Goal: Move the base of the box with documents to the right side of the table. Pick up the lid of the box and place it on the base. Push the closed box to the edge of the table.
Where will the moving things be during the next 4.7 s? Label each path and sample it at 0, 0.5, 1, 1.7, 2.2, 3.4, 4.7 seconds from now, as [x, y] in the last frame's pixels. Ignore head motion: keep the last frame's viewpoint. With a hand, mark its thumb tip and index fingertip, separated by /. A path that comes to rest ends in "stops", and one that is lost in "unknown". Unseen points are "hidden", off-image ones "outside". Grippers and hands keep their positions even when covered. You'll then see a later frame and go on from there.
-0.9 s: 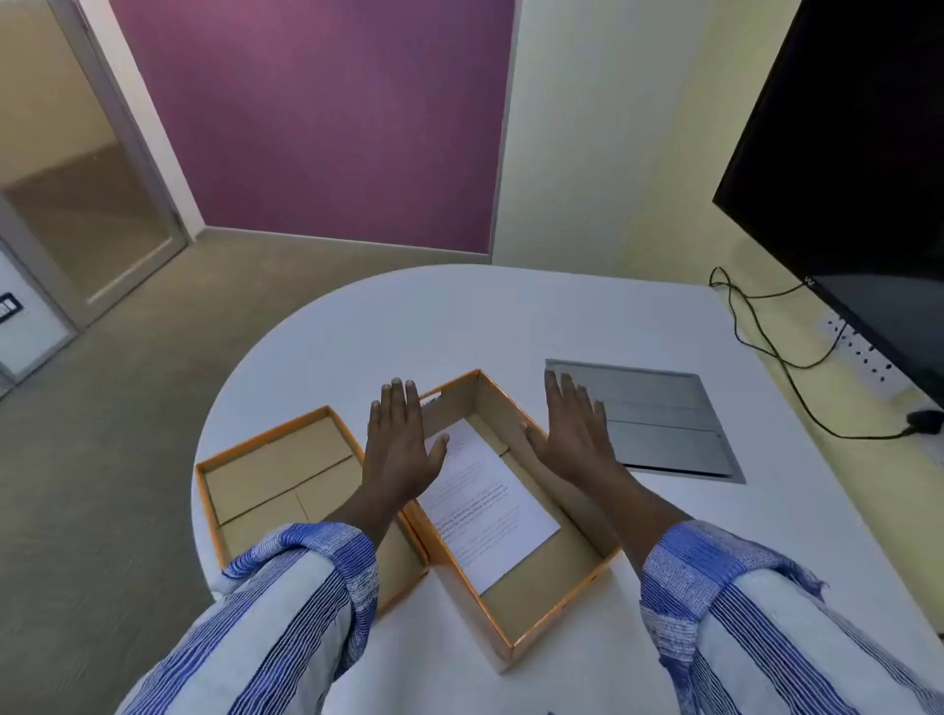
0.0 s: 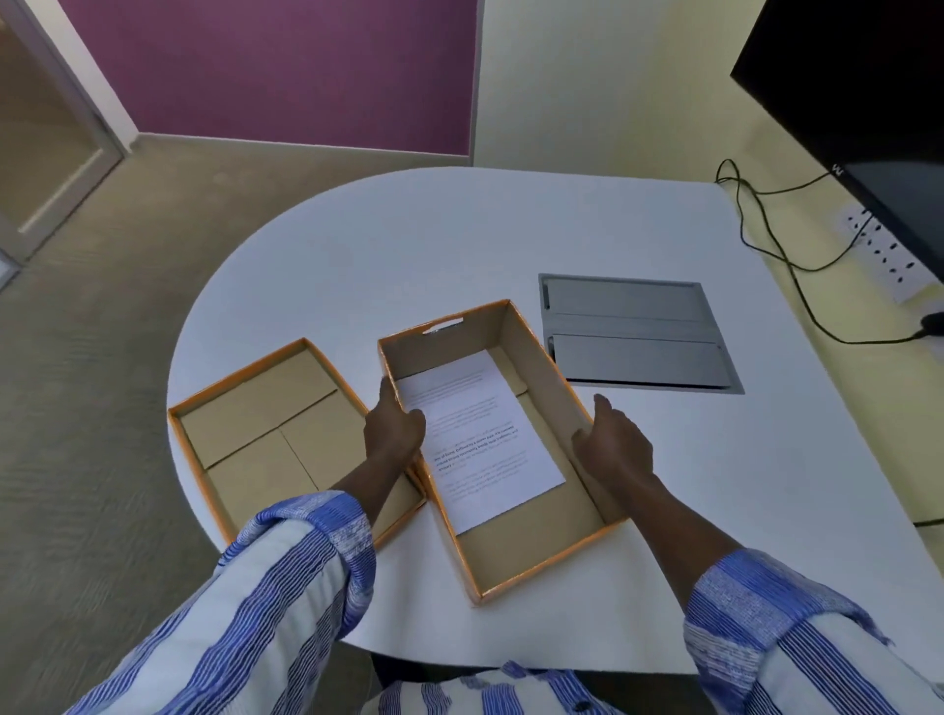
orange cardboard box base with document: [499, 447] [522, 465] [512, 461] [519, 535] stops
orange box lid: [288, 450] [288, 450] [288, 450] [289, 469] [293, 466] [421, 353] [525, 463]
left hand: [411, 413]/[389, 376] [450, 389]/[449, 356] [445, 383]/[415, 368] [253, 454]/[219, 445] [223, 499]/[216, 499] [343, 346]/[356, 369] [477, 483]/[446, 487]
right hand: [583, 432]/[599, 403] [610, 455]/[614, 455] [548, 417]/[590, 384] [329, 450]/[359, 400] [338, 468]/[370, 426] [487, 301]/[463, 300] [588, 506]/[598, 516]

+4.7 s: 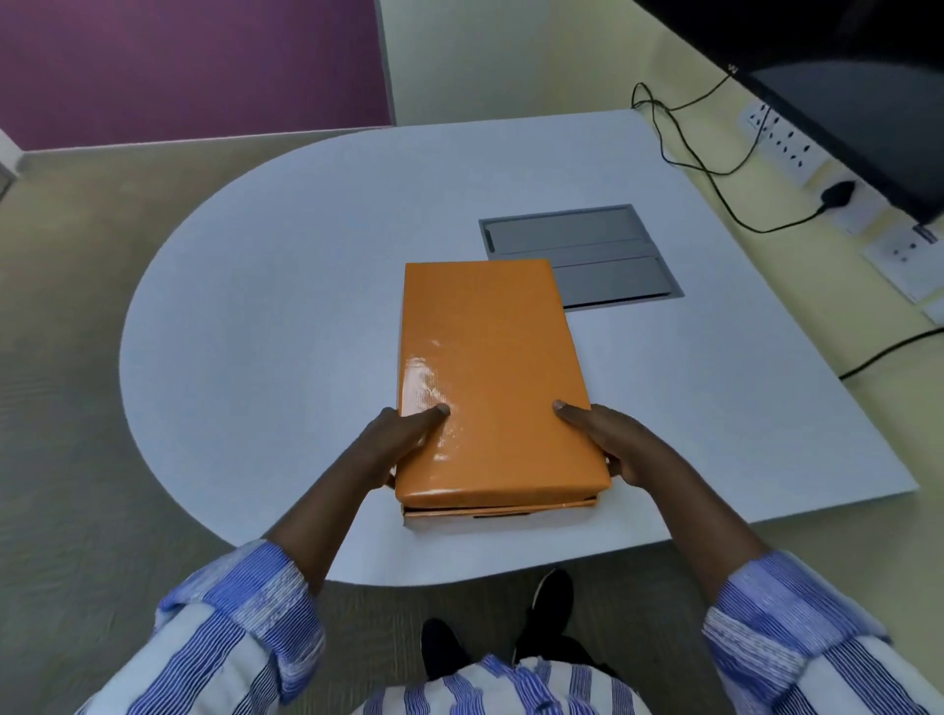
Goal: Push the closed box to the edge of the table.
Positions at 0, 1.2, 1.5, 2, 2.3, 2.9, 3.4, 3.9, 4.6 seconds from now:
orange cardboard box base with document: [494, 420] [494, 420] [494, 420] [481, 417] [484, 413] [657, 339] [840, 334] [872, 337] [896, 334]
orange box lid: [491, 380] [487, 387] [486, 390] [486, 390] [487, 389] [626, 329] [796, 334] [828, 340] [859, 339]
left hand: [449, 404]/[422, 418] [453, 462]/[400, 439] [468, 431]/[421, 383] [424, 407]/[403, 412] [424, 406]/[442, 422] [587, 360]/[557, 366] [754, 357]/[706, 362] [805, 373]/[737, 367] [810, 377]/[749, 363]
right hand: [553, 403]/[566, 415] [545, 451]/[587, 426] [519, 423]/[557, 374] [553, 404]/[589, 393] [563, 399]/[574, 406] [709, 335]/[704, 340] [878, 345]/[862, 358] [858, 353]/[898, 339] [810, 357]/[834, 331]

